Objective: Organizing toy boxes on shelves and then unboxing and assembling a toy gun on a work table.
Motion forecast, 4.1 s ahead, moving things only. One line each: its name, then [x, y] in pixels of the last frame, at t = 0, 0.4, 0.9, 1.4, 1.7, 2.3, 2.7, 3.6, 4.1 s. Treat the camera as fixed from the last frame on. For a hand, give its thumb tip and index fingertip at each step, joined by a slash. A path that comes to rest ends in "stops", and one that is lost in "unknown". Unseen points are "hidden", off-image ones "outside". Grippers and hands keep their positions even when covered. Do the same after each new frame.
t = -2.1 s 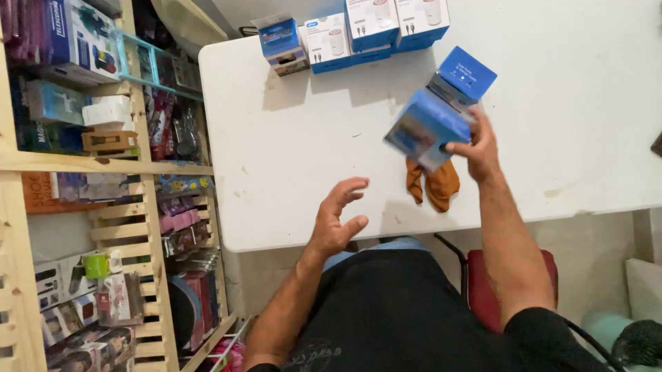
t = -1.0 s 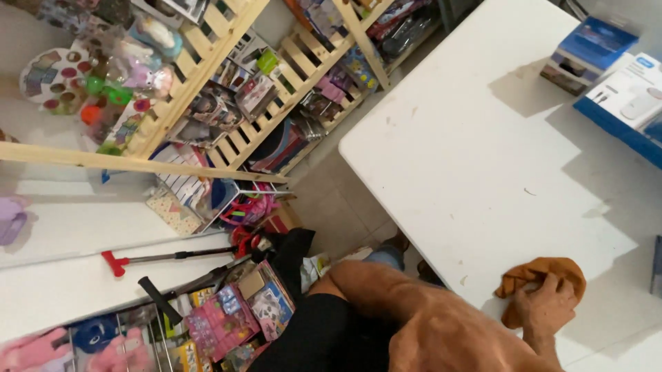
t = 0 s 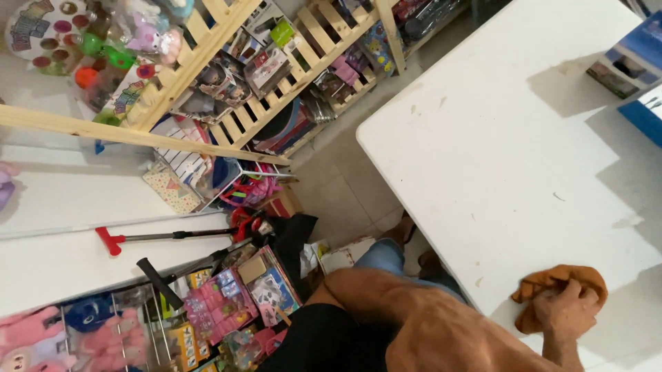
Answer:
blue soap pump box: hidden hidden outside outside [605, 235] stops
orange cloth: [559, 289] [557, 276] [542, 286] stops
left hand: outside [392, 349]/[505, 358] [471, 292]/[484, 260] [502, 296]/[531, 273] [503, 287]/[527, 263] [495, 277]/[516, 256] [505, 280]/[510, 256] [482, 263]/[489, 243] [490, 252]/[496, 235]
right hand: [547, 292]/[569, 285] [543, 285]/[559, 271] outside outside [590, 269]/[647, 243] [623, 255]/outside outside outside outside

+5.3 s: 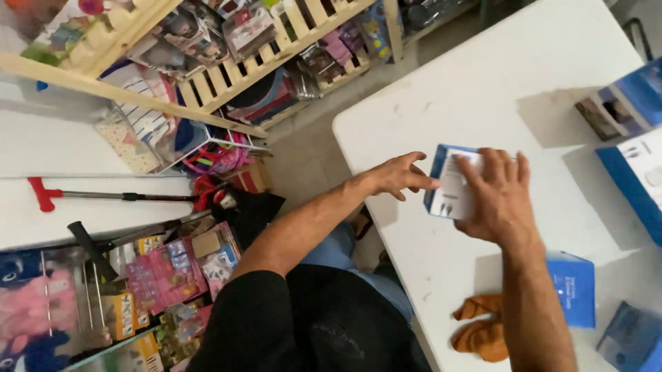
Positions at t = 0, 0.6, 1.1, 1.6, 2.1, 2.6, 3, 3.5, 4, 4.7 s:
white and blue water dispenser box: [455, 183] outside outside outside hidden hidden hidden outside outside hidden
left hand: [438, 183]/[424, 156] [307, 13]/outside outside outside [485, 96]/[496, 90] outside outside [438, 43]/outside [317, 10]/outside outside
right hand: [461, 224]/[460, 157] [405, 148]/[439, 117] unknown

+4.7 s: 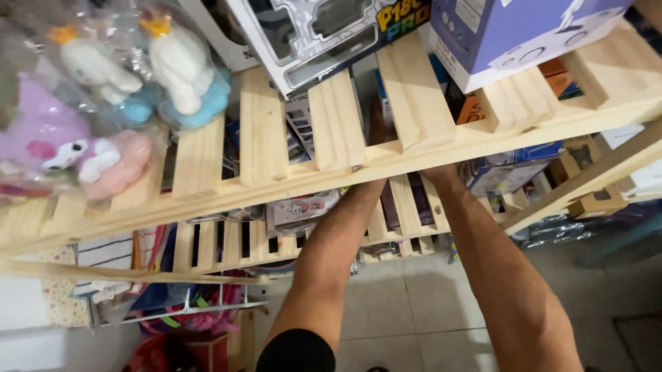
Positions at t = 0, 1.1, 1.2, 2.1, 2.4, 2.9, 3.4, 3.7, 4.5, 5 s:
white and blue water dispenser box: outside outside outside outside outside outside [518, 290] [430, 194] [427, 180] [424, 171]
left hand: [387, 151]/[366, 134] outside outside outside outside outside [480, 311]/[459, 240] [418, 206]/[393, 159] [405, 187]/[401, 173] [597, 339]/[573, 287]
right hand: [399, 146]/[413, 148] outside outside outside outside outside [530, 314]/[553, 324] [440, 217]/[458, 212] [417, 198]/[445, 168] outside

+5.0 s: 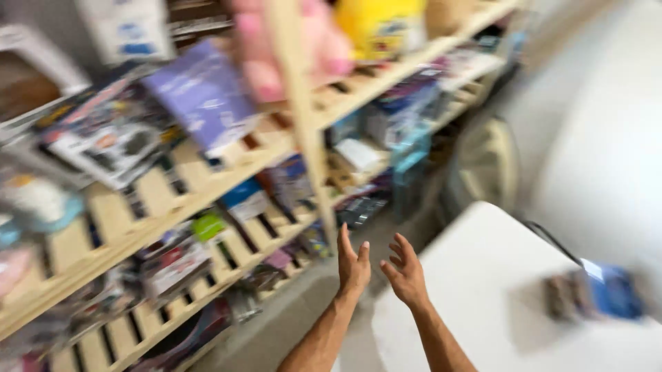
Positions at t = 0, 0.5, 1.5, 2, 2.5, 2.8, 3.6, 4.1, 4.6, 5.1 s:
white and blue water dispenser box: outside outside outside [549, 360] [380, 243] [308, 220] [264, 206] [246, 201] [244, 194] [244, 194]
left hand: [364, 244]/[344, 225] outside/[638, 335] outside [512, 370]/[488, 322] [369, 265]/[344, 221] [316, 247]/[288, 211] [249, 221]/[237, 223] [257, 207]/[230, 211] [531, 345]/[528, 310] outside
right hand: [381, 262]/[398, 235] outside outside [560, 371]/[582, 351] [402, 260]/[406, 242] [333, 239]/[344, 218] [285, 233]/[291, 207] [341, 260]/[348, 240] [589, 349]/[599, 325] outside

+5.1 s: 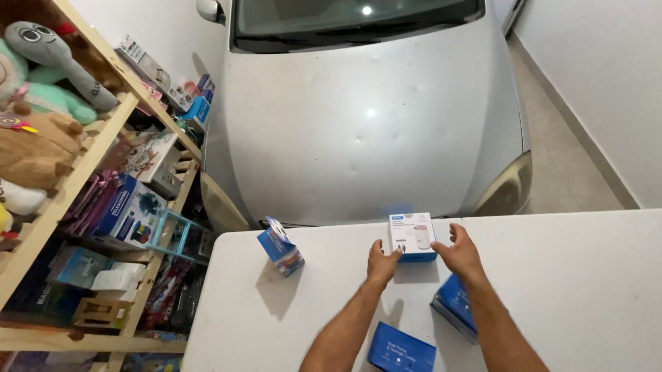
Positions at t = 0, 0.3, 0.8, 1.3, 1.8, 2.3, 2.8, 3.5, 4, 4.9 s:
blue soap pump box: [401, 350] [401, 350] [401, 350] [401, 350] [401, 350] [401, 350] [401, 350] [401, 350] [395, 336] outside
blue soap pump box: [453, 307] [453, 307] [453, 307] [453, 307] [453, 307] [453, 307] [453, 307] [453, 307] [470, 298] [182, 352]
white and blue water dispenser box: [412, 237] [413, 234] [374, 204] [231, 279] outside outside outside stops
left hand: [400, 252]/[380, 243] [406, 237]/[392, 238] [366, 213]/[350, 208] [242, 304]/[226, 277] outside outside outside [355, 314]/[349, 283] [377, 355]/[386, 305] outside
right hand: [431, 246]/[452, 227] [416, 239]/[428, 231] [395, 227]/[401, 198] [275, 275]/[260, 246] outside/[147, 371] outside outside/[186, 369] [450, 332]/[451, 315] [488, 329]/[500, 283] [203, 340]/[199, 321]

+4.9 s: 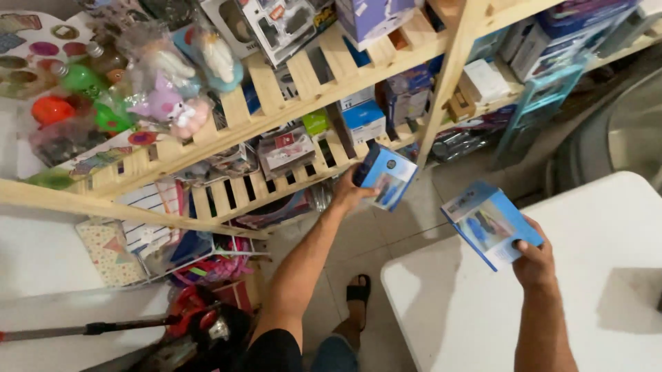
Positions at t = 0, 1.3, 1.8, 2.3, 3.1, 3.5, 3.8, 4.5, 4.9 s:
blue soap pump box: [386, 177] [380, 181] [374, 171] [335, 164] [346, 165] [355, 144] [399, 84] [410, 85] [410, 85]
blue soap pump box: [491, 225] [448, 205] [443, 206] [391, 161] [391, 158] [415, 173] [412, 179] [422, 147] [349, 100]
left hand: [378, 192]/[368, 167] [368, 190]/[362, 169] [366, 184]/[354, 158] [330, 175]/[323, 153] [339, 165]/[337, 145] [349, 147]/[341, 127] [395, 83]/[381, 57] [394, 137]/[396, 121] [333, 101]/[317, 82]
right hand: [521, 245]/[517, 216] [474, 221]/[470, 192] [473, 218]/[469, 189] [414, 165]/[408, 140] [409, 159]/[402, 137] [436, 162]/[409, 145] [430, 166]/[407, 155] [441, 151]/[438, 121] [435, 144]/[430, 122]

